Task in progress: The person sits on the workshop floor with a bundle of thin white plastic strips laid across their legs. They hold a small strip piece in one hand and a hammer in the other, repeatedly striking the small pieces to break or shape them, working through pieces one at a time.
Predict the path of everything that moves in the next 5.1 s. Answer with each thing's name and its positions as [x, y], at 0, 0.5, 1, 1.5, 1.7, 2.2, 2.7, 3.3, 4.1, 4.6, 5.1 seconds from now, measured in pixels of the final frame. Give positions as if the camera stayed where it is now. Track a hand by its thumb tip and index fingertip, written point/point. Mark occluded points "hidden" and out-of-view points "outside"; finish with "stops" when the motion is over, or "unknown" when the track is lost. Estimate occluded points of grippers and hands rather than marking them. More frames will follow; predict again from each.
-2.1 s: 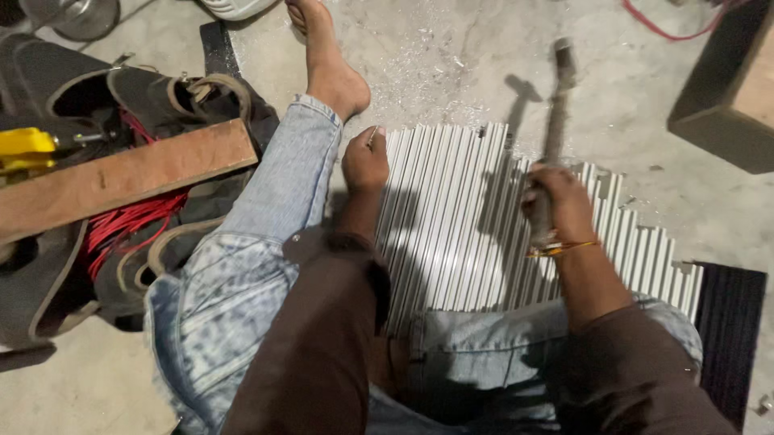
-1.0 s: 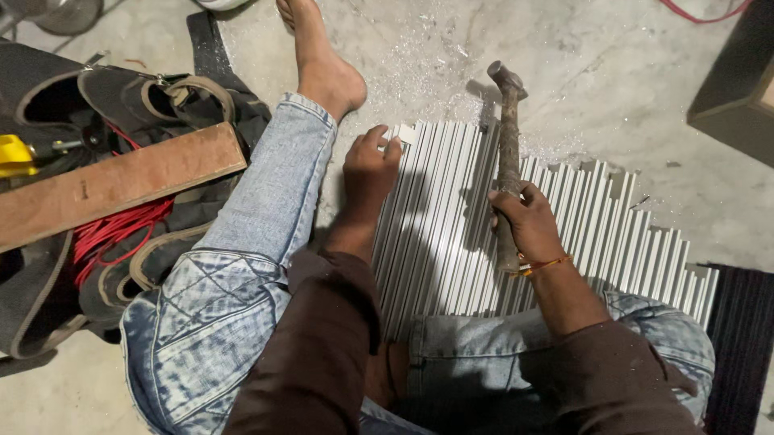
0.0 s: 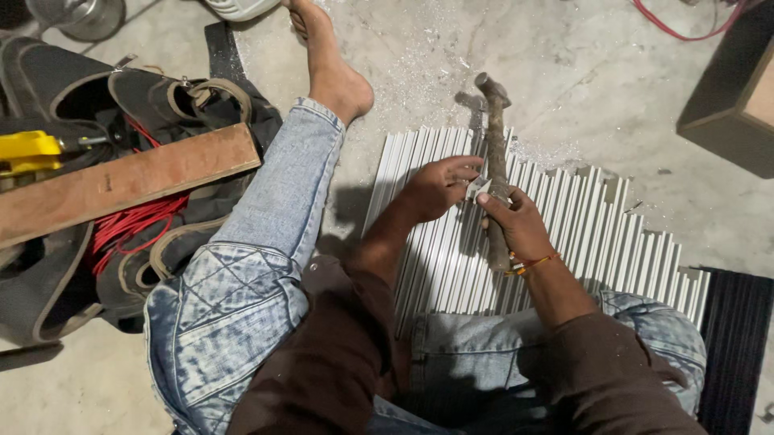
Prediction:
wooden-handled hammer: [496, 166] [506, 158] [505, 164] [505, 168] [506, 167] [504, 169] [501, 158] [439, 171] [477, 158] [488, 158] [491, 158]
small silvery-white piece: [478, 190] [476, 186] [384, 149] [382, 148] [383, 146] [382, 145] [383, 143] [390, 142] [389, 141] [390, 124] [390, 143]
left hand: [459, 191]/[476, 170] [460, 189]/[456, 173] [390, 150]/[376, 146] [402, 157]/[373, 115] [397, 166]/[387, 118] [383, 158]/[388, 128] [383, 158]/[388, 132] [387, 156]/[392, 127] [387, 152]/[393, 126] [390, 145]/[392, 116] [388, 157]/[393, 129]
right hand: [483, 197]/[486, 192] [482, 199]/[492, 190] [484, 205]/[496, 197] [484, 208]/[495, 199] [486, 208]/[497, 195] [486, 210]/[498, 197] [484, 211]/[512, 186] [457, 229]/[466, 184] [474, 220]/[502, 174] [476, 215]/[510, 169] [475, 214]/[513, 169]

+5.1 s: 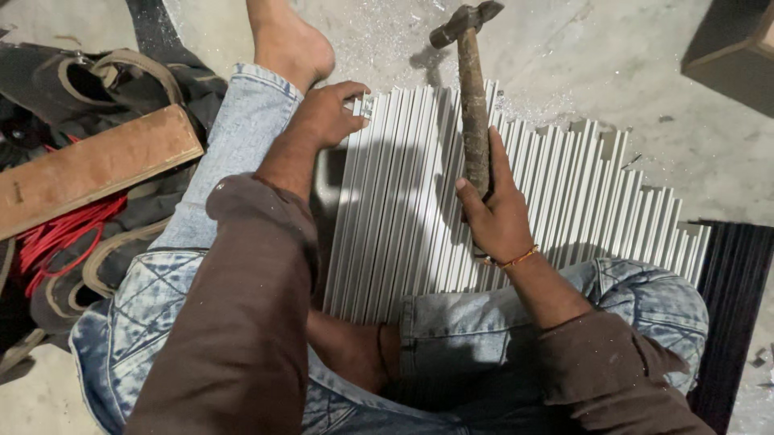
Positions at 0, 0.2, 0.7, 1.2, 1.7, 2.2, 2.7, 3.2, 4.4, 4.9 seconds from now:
wooden-handled hammer: [475, 117] [473, 117] [465, 121] [418, 139] [440, 136] [494, 123] [488, 124] [447, 139] [500, 127] [490, 129]
small silvery-white piece: [364, 106] [362, 106] [360, 106] [365, 107] [372, 105] [381, 96] [373, 105] [377, 104] [385, 91] [383, 102]
left hand: [364, 123]/[366, 90] [365, 124]/[367, 91] [360, 127]/[363, 95] [365, 125]/[364, 88] [374, 119]/[377, 82] [375, 114]/[379, 80] [373, 123]/[377, 90] [375, 123]/[377, 90] [383, 113]/[385, 76] [381, 120]/[384, 86]
right hand: [461, 182]/[500, 128] [459, 185]/[497, 130] [455, 187]/[490, 133] [440, 210]/[446, 154] [453, 210]/[471, 158] [477, 195]/[521, 142] [471, 196]/[515, 141] [456, 212]/[475, 157] [480, 196]/[524, 143] [469, 200]/[513, 145]

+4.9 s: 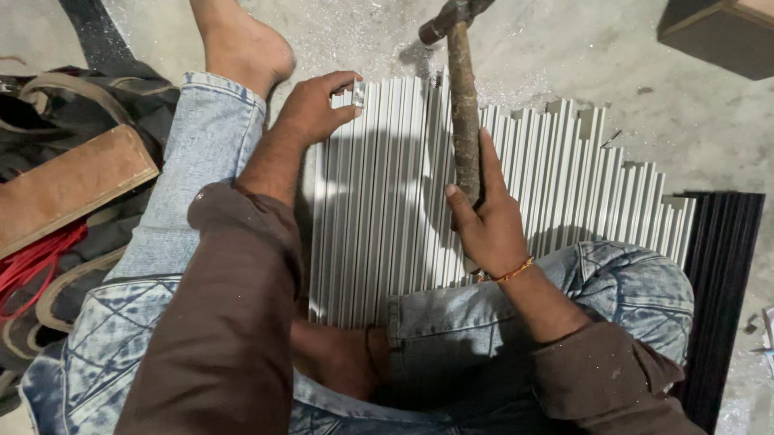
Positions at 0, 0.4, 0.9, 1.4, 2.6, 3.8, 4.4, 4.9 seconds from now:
wooden-handled hammer: [466, 116] [438, 120] [413, 132] [468, 118] [433, 128] [481, 115] [469, 113] [444, 123]
small silvery-white piece: [357, 94] [357, 92] [363, 93] [361, 81] [374, 92] [380, 89] stops
left hand: [356, 113]/[357, 77] [357, 112]/[357, 77] [360, 114]/[358, 80] [366, 101]/[363, 62] [373, 112]/[373, 75] [378, 106]/[378, 70] stops
right hand: [450, 191]/[491, 131] [441, 203]/[468, 142] [432, 209]/[443, 161] [459, 192]/[494, 137] [446, 206]/[461, 149] [460, 186]/[506, 132] [459, 188]/[495, 127] [451, 207]/[473, 147]

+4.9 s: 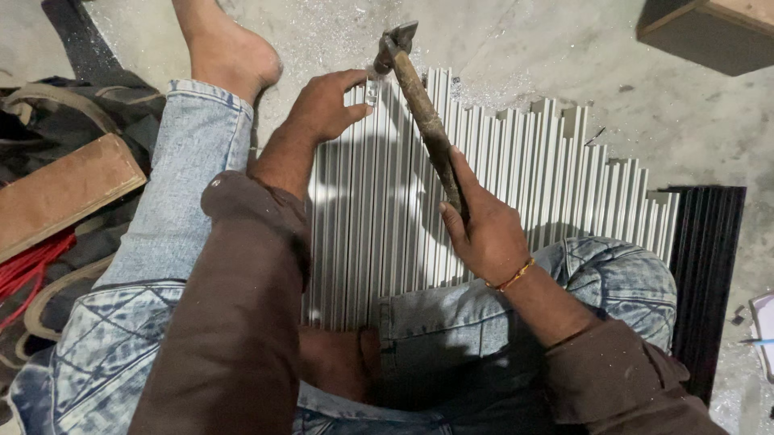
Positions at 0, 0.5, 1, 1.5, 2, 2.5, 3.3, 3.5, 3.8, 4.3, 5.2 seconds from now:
wooden-handled hammer: [432, 124] [423, 130] [468, 113] [474, 115] [462, 117] [433, 127] [489, 118] [488, 116] [477, 116] [466, 119] [431, 136]
small silvery-white piece: [369, 92] [371, 92] [375, 93] [378, 88] [375, 91] [379, 91] [378, 85] [383, 91] [383, 94] [382, 93] [388, 92]
left hand: [367, 111]/[365, 73] [370, 109]/[370, 75] [373, 108]/[374, 70] [375, 107]/[375, 69] [373, 111]/[371, 76] [375, 109]/[376, 72] [378, 101]/[374, 63] [381, 110]/[382, 71] [379, 111]/[379, 77] [378, 113]/[378, 77] [391, 108]/[388, 71]
right hand: [441, 207]/[460, 147] [443, 216]/[453, 160] [462, 190]/[491, 138] [460, 190]/[501, 136] [451, 199]/[489, 143] [444, 215]/[465, 157] [466, 189]/[512, 140] [465, 188]/[512, 135] [461, 195]/[502, 139] [452, 195]/[491, 139] [453, 219]/[459, 165]

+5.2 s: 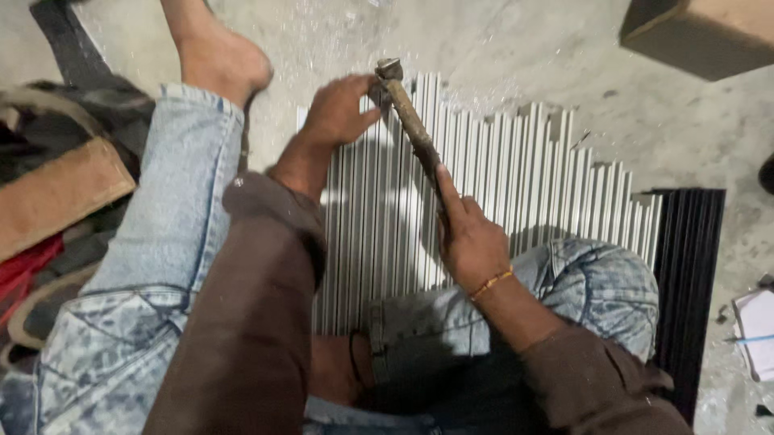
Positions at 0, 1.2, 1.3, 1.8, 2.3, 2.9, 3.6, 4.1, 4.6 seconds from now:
wooden-handled hammer: [421, 141] [546, 67] [539, 70] [516, 74] [467, 129] [484, 101] [509, 82] [498, 80] [483, 98]
small silvery-white piece: [379, 98] [386, 101] [383, 102] [382, 103] [390, 102] [392, 100] [391, 102] [392, 110] [392, 109]
left hand: [382, 114]/[378, 77] [390, 120]/[393, 81] [389, 121]/[389, 84] [387, 124]/[386, 87] [394, 119]/[392, 73] [399, 120]/[400, 79] [396, 123]/[395, 86] [397, 129]/[400, 92] [396, 128]/[398, 92]
right hand: [443, 223]/[449, 169] [535, 139]/[548, 122] [529, 142]/[544, 127] [515, 143]/[532, 130] [485, 165]/[513, 157] [492, 146]/[517, 141] [505, 132]/[520, 138] [499, 132]/[515, 140] [491, 143]/[516, 144]

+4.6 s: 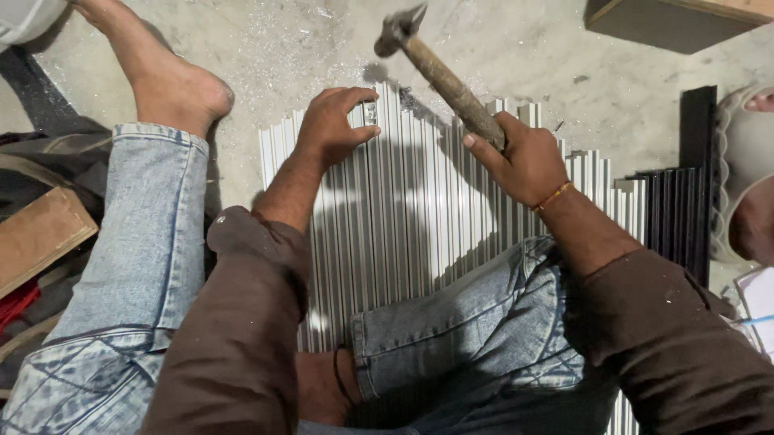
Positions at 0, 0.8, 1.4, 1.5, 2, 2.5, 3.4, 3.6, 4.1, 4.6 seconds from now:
wooden-handled hammer: [456, 94] [455, 103] [476, 77] [474, 77] [477, 73] [469, 77] [465, 100] [455, 108] [490, 68] [481, 73]
small silvery-white piece: [369, 114] [376, 112] [374, 112] [365, 84] [380, 93] [378, 94] [383, 92] [381, 92] [383, 93] [387, 92]
left hand: [376, 132]/[373, 96] [380, 133]/[377, 87] [377, 121]/[374, 81] [372, 110]/[360, 69] [383, 112]/[378, 68] [380, 114]/[374, 75] [384, 109]/[379, 71] [385, 112]/[377, 72] [385, 106]/[377, 70] [388, 113]/[384, 76]
right hand: [469, 139]/[496, 137] [471, 146]/[498, 140] [481, 129]/[503, 130] [481, 129]/[505, 133] [481, 126]/[503, 133] [479, 131]/[501, 135] [474, 148]/[501, 138] [474, 150]/[501, 139] [489, 122]/[507, 128] [481, 125]/[502, 131]

